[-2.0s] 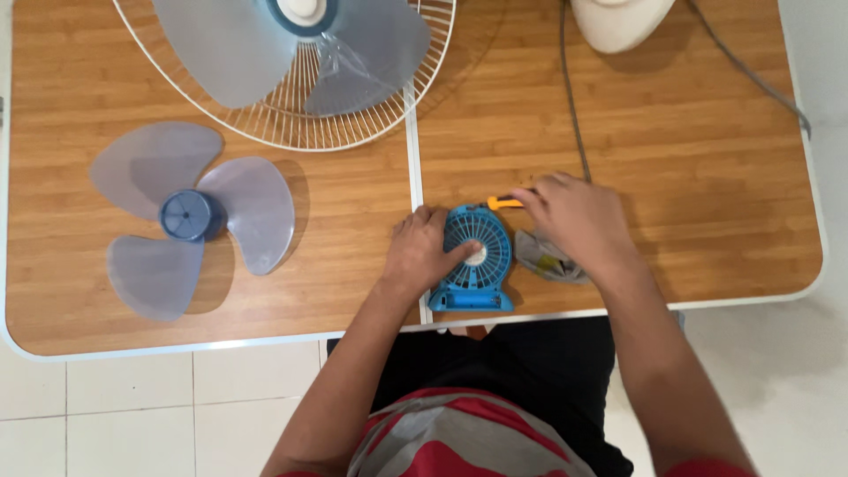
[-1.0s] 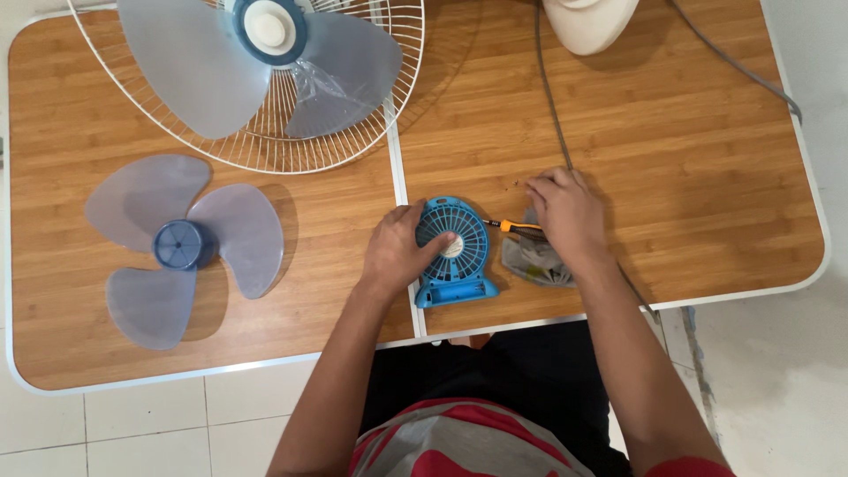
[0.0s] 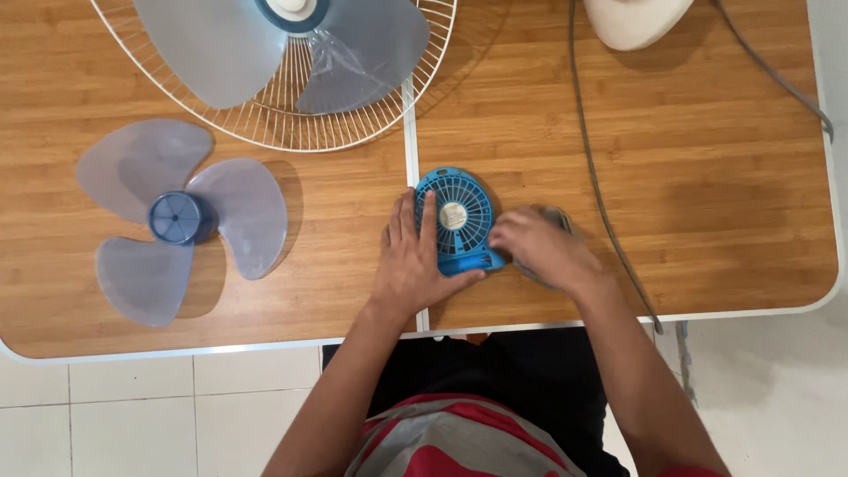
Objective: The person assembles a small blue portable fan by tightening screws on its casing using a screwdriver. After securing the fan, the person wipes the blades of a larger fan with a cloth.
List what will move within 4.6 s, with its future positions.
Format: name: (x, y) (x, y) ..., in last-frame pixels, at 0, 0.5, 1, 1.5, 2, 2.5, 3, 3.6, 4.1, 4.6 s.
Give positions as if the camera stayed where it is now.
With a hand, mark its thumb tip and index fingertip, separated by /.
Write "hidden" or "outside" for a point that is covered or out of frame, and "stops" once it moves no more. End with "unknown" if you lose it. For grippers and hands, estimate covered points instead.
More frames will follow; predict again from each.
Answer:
left hand: (482, 276)/(425, 188) (482, 275)/(422, 191) (478, 276)/(421, 189) (477, 278)/(418, 188) (477, 277)/(425, 189) (477, 277)/(433, 187) (476, 277)/(426, 184) (470, 282)/(426, 184) (471, 280)/(420, 186) (454, 283)/(410, 193)
right hand: (498, 246)/(496, 239) (492, 246)/(487, 239) (486, 255)/(486, 249) (485, 252)/(485, 241) (485, 246)/(486, 224) (484, 249)/(489, 232) (492, 238)/(502, 230) (519, 235)/(520, 228) (495, 242)/(498, 236) (439, 250)/(437, 246)

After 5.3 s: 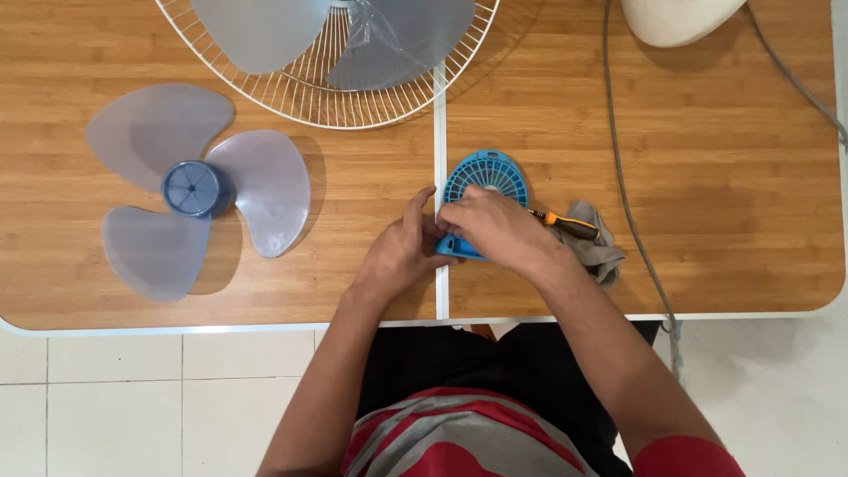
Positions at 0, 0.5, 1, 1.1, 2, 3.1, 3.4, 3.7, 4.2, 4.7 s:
small blue portable fan: (484, 196) (483, 200) (487, 203) (488, 205) (486, 202) (486, 205) (490, 210) (493, 211) (497, 203) (497, 196)
left hand: (455, 264)/(432, 190) (454, 262)/(435, 209) (451, 254)/(437, 238) (451, 255)/(437, 238) (455, 262)/(442, 246) (457, 241)/(441, 238) (456, 246)/(445, 231) (457, 245)/(447, 225) (483, 254)/(442, 186) (496, 248)/(452, 150)
right hand: (452, 232)/(450, 229) (459, 230)/(455, 218) (484, 275)/(494, 229) (488, 266)/(495, 232) (492, 256)/(497, 229) (501, 223)/(522, 196) (503, 232)/(527, 200) (505, 217)/(521, 208) (511, 224)/(523, 197) (524, 228)/(519, 201)

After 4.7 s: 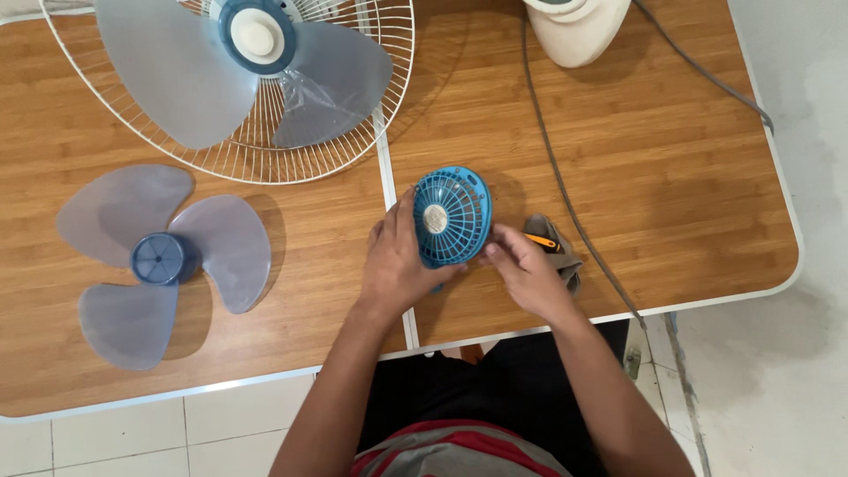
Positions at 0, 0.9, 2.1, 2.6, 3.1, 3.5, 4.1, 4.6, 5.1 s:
small blue portable fan: (447, 223) (492, 213) (574, 170) (594, 150) (591, 146) (635, 132) stops
detached translucent three-blade fan propeller: (160, 258) (160, 258) (160, 258) (160, 258) (160, 258) (160, 258) (160, 258) (211, 224) (194, 256)
left hand: (461, 271)/(404, 187) (467, 255)/(481, 218) (541, 178)/(564, 151) (567, 165)/(585, 132) (565, 176)/(569, 133) (510, 175)/(508, 142) (289, 247)/(263, 228) (186, 296)/(155, 279) (167, 332)/(155, 322)
right hand: (485, 249)/(478, 224) (517, 236)/(547, 208) (592, 217)/(619, 185) (608, 196)/(641, 161) (604, 197)/(634, 164) (588, 168)/(613, 138) (364, 219)/(372, 188) (269, 229)/(277, 199) (267, 241)/(263, 219)

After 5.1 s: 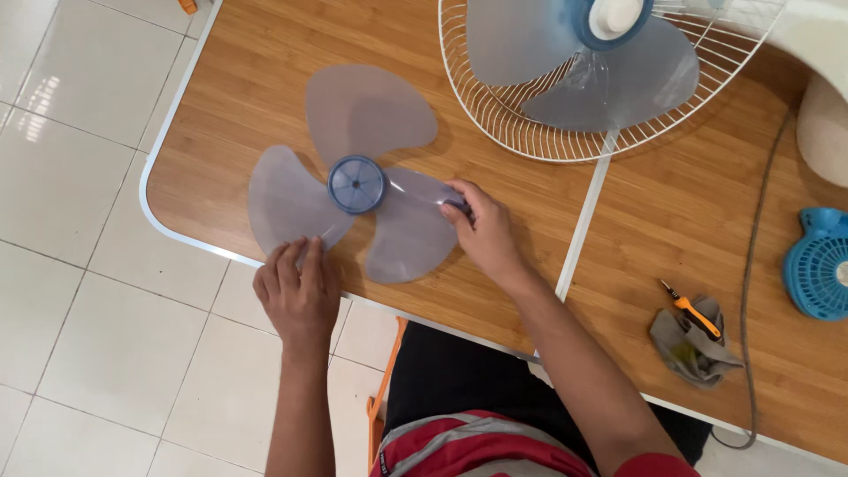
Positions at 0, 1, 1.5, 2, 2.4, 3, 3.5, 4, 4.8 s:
orange and black screwdriver: (693, 311) (693, 311) (693, 311) (699, 336) (844, 373) (837, 377) (847, 395) stops
grey cloth: (692, 344) (692, 344) (692, 344) (692, 344) (692, 344) (692, 344) (715, 376) (709, 357) (695, 333)
detached translucent three-blade fan propeller: (356, 184) (625, 265) (630, 265) (630, 268) (630, 268) (630, 268) (630, 268) (617, 278) (630, 301)
left hand: (318, 251)/(315, 239) (570, 312)/(588, 304) (565, 294)/(582, 284) (649, 320)/(678, 309) (739, 341)/(752, 326) (781, 346)/(781, 322) (676, 320)/(683, 288) (617, 315)/(612, 253) (639, 333)/(645, 294)
right hand: (441, 209)/(445, 185) (688, 336)/(701, 318) (729, 348)/(740, 331) (702, 351)/(720, 339) (819, 377)/(847, 380) (814, 382)/outside (691, 399)/(734, 367) (702, 371)/(710, 358) (685, 347)/(711, 331)

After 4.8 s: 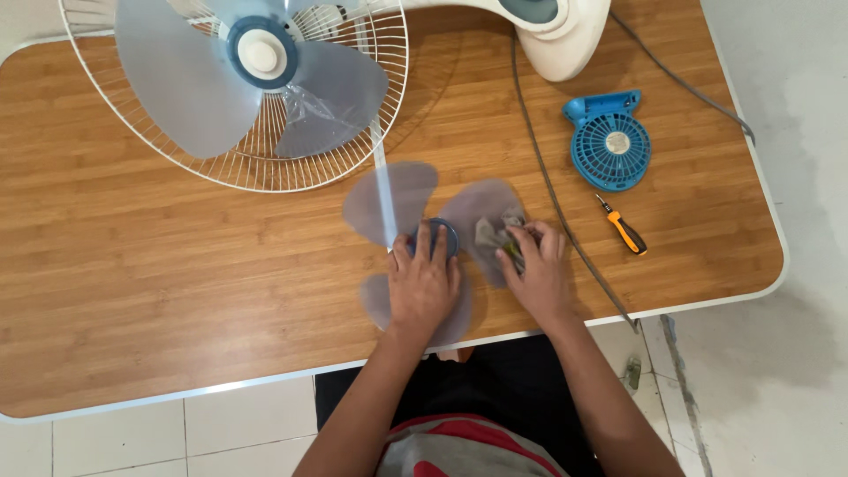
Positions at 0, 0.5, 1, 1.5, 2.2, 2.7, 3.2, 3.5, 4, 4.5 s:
grey cloth: (501, 238) (506, 252) (499, 253) (474, 224) (462, 217) (491, 184) (494, 179) (454, 195) (480, 180) (490, 178)
detached translucent three-blade fan propeller: (435, 241) (434, 239) (434, 234) (434, 236) (421, 233) (416, 237) (422, 239) (421, 238) (415, 241) (410, 249)
left hand: (453, 263)/(441, 230) (462, 254)/(407, 216) (459, 247)/(424, 205) (425, 221)/(418, 199) (403, 219)/(405, 204) (401, 223)/(401, 205) (405, 227)/(405, 210) (402, 225)/(403, 207) (397, 227)/(396, 211) (392, 232)/(393, 216)
right hand: (501, 254)/(509, 230) (515, 271)/(507, 254) (510, 276)/(496, 256) (473, 243)/(466, 228) (459, 234)/(458, 222) (481, 201)/(484, 190) (485, 192)/(486, 185) (451, 210)/(448, 197) (468, 197)/(469, 188) (485, 195)/(484, 182)

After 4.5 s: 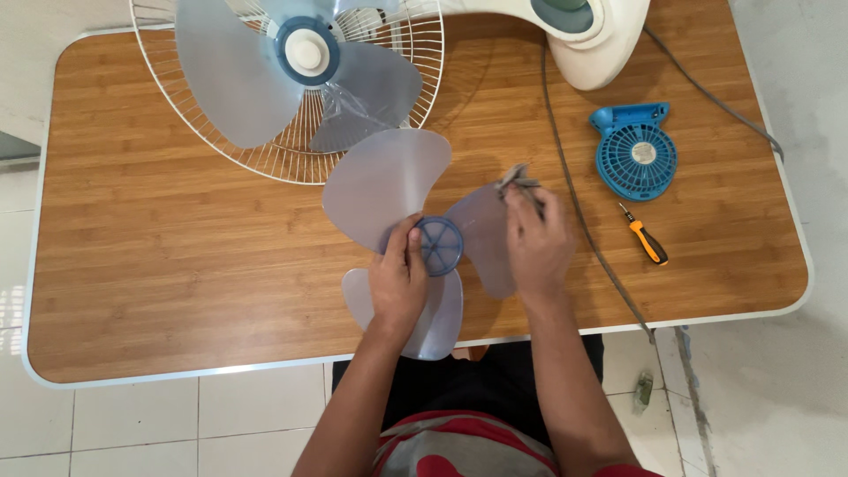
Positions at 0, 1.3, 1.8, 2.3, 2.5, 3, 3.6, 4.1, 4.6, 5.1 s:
grey cloth: (517, 183) (505, 187) (472, 197) (467, 196) (506, 175) (460, 198) (464, 193) (490, 180) (511, 172) (514, 178)
left hand: (419, 228)/(420, 214) (401, 232)/(401, 217) (412, 227)/(410, 212) (414, 227)/(412, 209) (413, 228)/(413, 211) (412, 226)/(412, 210) (417, 224)/(415, 209) (421, 224)/(419, 208) (411, 226)/(412, 210) (406, 225)/(409, 212)
right hand: (510, 199)/(510, 186) (500, 205)/(499, 191) (473, 216)/(471, 203) (464, 214)/(464, 202) (494, 193)/(496, 183) (456, 214)/(454, 203) (468, 215)/(462, 203) (486, 205)/(485, 193) (502, 195)/(502, 183) (507, 203)/(507, 187)

